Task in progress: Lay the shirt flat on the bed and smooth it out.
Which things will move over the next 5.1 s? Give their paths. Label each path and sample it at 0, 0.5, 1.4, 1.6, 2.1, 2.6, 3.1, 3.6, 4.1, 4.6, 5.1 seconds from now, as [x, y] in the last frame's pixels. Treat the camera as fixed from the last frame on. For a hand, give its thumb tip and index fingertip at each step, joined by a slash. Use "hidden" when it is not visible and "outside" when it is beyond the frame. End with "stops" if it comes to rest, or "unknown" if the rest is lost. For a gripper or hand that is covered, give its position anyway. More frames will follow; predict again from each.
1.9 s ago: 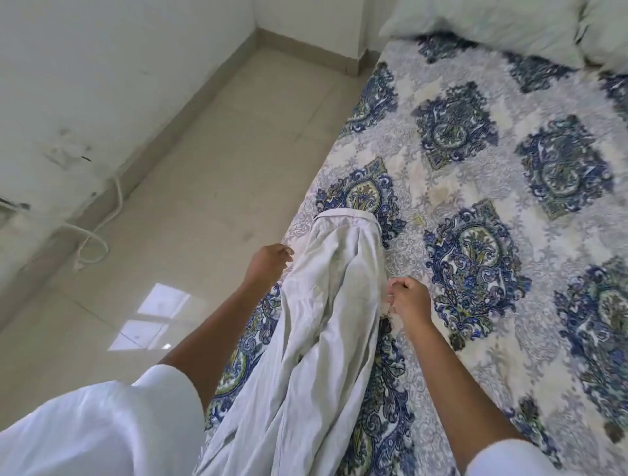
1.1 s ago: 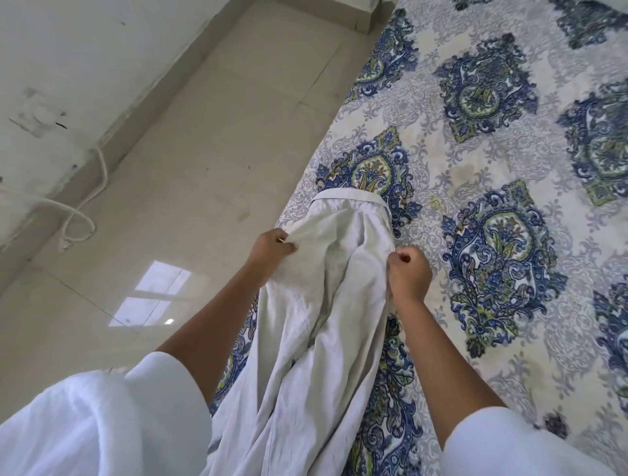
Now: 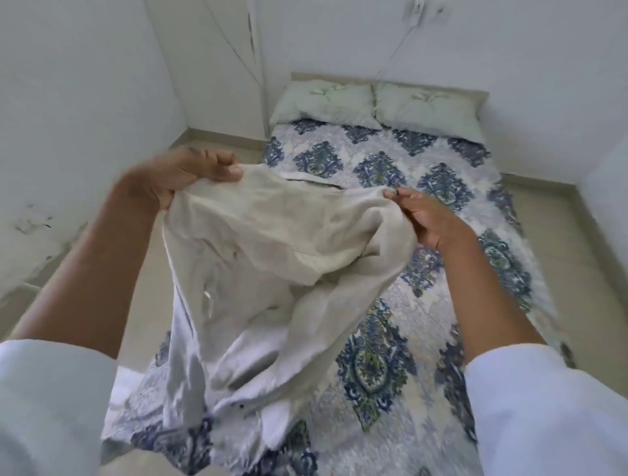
off-white long-sleeved shirt: [275, 299] outside [386, 472] [377, 366] [374, 288] [358, 261] [350, 265] [347, 275] [347, 285] [348, 291] [348, 305]
left hand: [244, 180]/[240, 183] [315, 206]/[314, 213] [277, 162]/[273, 167] [305, 172]/[291, 175] [302, 186]/[301, 186] [312, 175]/[309, 178] [320, 196]/[319, 205] [312, 209]/[307, 212] [297, 222]/[293, 222] [361, 266]/[359, 258] [358, 301]/[353, 288]
right hand: [381, 196]/[374, 197] [614, 221]/[610, 231] [569, 209]/[583, 217] [506, 209]/[505, 203] [450, 195]/[452, 200] [418, 215]/[422, 217] [399, 220]/[400, 218] [396, 217]/[395, 221] [413, 243]/[417, 245] [365, 268]/[366, 262] [375, 311]/[381, 301]

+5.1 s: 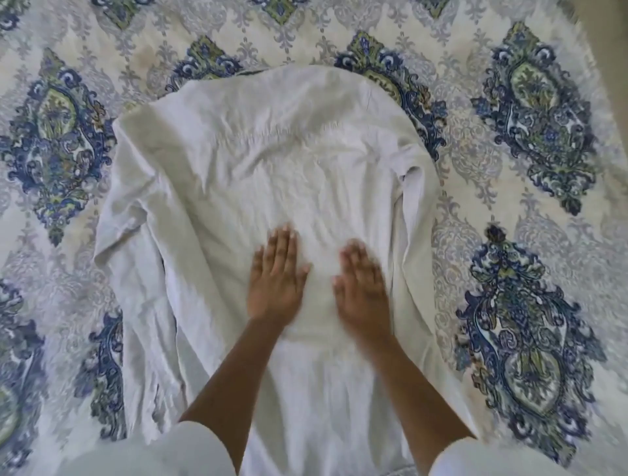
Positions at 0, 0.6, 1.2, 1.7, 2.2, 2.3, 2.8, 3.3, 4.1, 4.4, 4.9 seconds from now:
off-white long-sleeved shirt: [289, 270] [289, 281] [307, 271] [302, 260] [308, 264] [309, 262] [318, 273] [304, 287] [294, 281] [273, 291] [274, 282]
left hand: [303, 267]/[288, 240] [392, 317]/[386, 287] [413, 246]/[408, 217] [411, 287]/[415, 279] [409, 269]/[420, 254] [411, 254]/[415, 247] [412, 323]/[425, 287] [450, 458]/[450, 409] [159, 405]/[122, 405] outside [191, 438]/[189, 433]
right hand: [336, 276]/[343, 250] [436, 330]/[467, 322] outside [440, 352]/[448, 356] [473, 418]/[480, 422] [474, 422]/[479, 421] [484, 435]/[486, 441] [466, 406]/[468, 408] [222, 380]/[213, 394] [204, 359]/[200, 364] [211, 353]/[193, 364]

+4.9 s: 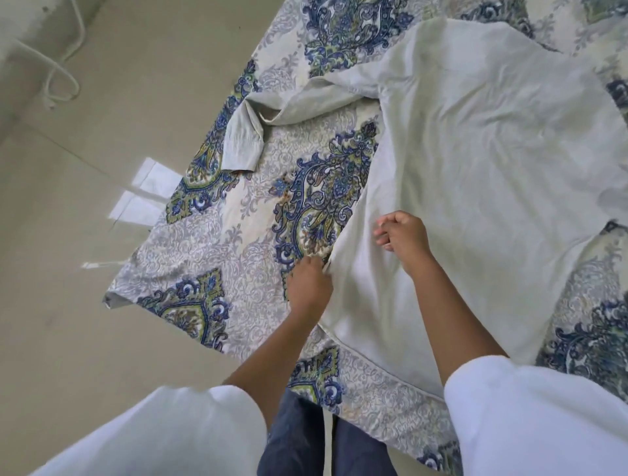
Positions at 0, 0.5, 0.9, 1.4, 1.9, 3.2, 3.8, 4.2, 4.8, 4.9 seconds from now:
off-white long-sleeved shirt: [471, 211] [469, 205] [467, 208] [456, 208] [462, 216] [444, 184] [454, 168] [451, 175] [437, 181] [440, 176]
left hand: [326, 272]/[320, 269] [304, 269]/[314, 277] [308, 299]/[319, 282] [274, 290]/[280, 293] [308, 265]/[310, 233] [389, 107]/[388, 87] [410, 36]/[401, 49] [371, 48]/[366, 39] [404, 18]/[404, 23] [423, 17]/[418, 33]
right hand: [385, 227]/[378, 224] [374, 254]/[368, 252] [373, 260]/[367, 260] [376, 258]/[370, 251] [410, 245]/[401, 240] [454, 95]/[454, 86] [471, 26]/[463, 28] [469, 36]/[467, 34] [479, 41]/[482, 42] [481, 35]/[480, 33]

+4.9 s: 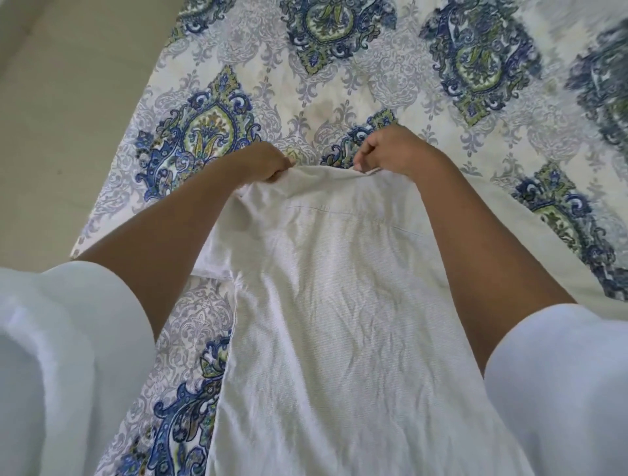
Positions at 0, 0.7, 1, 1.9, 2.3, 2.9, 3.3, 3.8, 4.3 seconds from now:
off-white long-sleeved shirt: [368, 353] [363, 353] [367, 349] [381, 355] [391, 363] [397, 397] [397, 409] [401, 424] [402, 434]
left hand: [284, 163]/[285, 177] [318, 177]/[310, 185] [299, 173]/[299, 174] [284, 182]/[281, 180] [325, 244]/[318, 212] [267, 320]/[261, 287] [228, 384]/[227, 381] [217, 389]/[218, 386] [178, 419]/[186, 430]
right hand: [358, 172]/[357, 167] [367, 150]/[368, 152] [354, 160]/[355, 167] [289, 271]/[279, 244] [327, 265]/[332, 236] [389, 321]/[389, 292] [329, 345]/[321, 321] [334, 359]/[326, 351] [282, 448]/[286, 433]

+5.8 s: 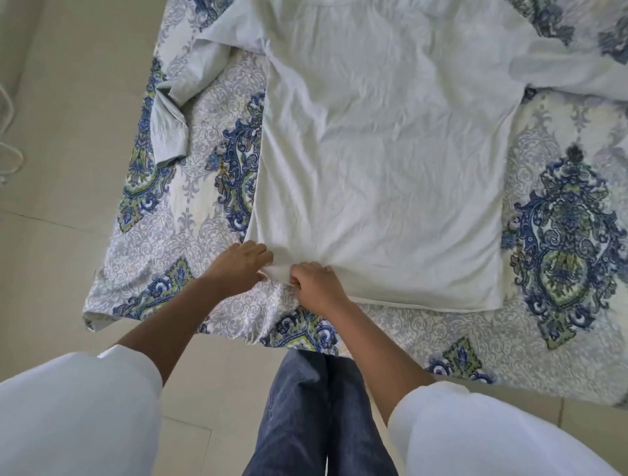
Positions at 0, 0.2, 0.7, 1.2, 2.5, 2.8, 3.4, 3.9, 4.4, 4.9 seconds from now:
left hand: [260, 281]/[263, 268] [253, 286]/[264, 278] [252, 273]/[258, 263] [245, 256]/[241, 253] [340, 304]/[344, 299] [350, 301]/[353, 297] [355, 297]/[359, 289] [350, 303]/[351, 287] [366, 299]/[369, 286] [349, 312]/[353, 316]
right hand: [296, 284]/[295, 279] [296, 287]/[290, 283] [368, 297]/[364, 287] [471, 311]/[480, 304] [402, 314]/[407, 311] [401, 308]/[406, 304] [393, 302]/[397, 301] [384, 301]/[387, 303] [382, 301]/[384, 303] [392, 315]/[389, 324]

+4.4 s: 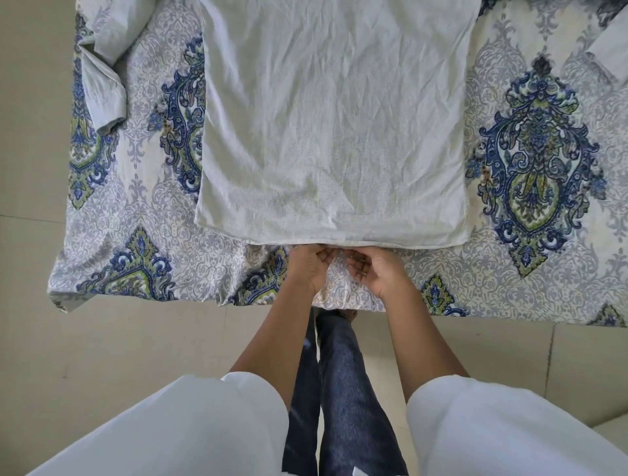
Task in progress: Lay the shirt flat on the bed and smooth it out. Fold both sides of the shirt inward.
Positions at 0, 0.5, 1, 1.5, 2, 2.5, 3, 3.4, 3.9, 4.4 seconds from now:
off-white long-sleeved shirt: [334, 74] [333, 75] [339, 91] [338, 116] [334, 120] stops
left hand: [331, 247]/[331, 233] [314, 262]/[318, 265] [269, 167]/[243, 138] [251, 71]/[228, 42] [303, 21]/outside outside outside outside [310, 64]/[295, 35] [285, 128]/[264, 106]
right hand: [347, 246]/[349, 249] [358, 259]/[356, 268] [385, 167]/[400, 145] [382, 63]/[395, 40] [347, 21]/outside outside outside outside [362, 80]/[370, 52] [399, 140]/[417, 122]

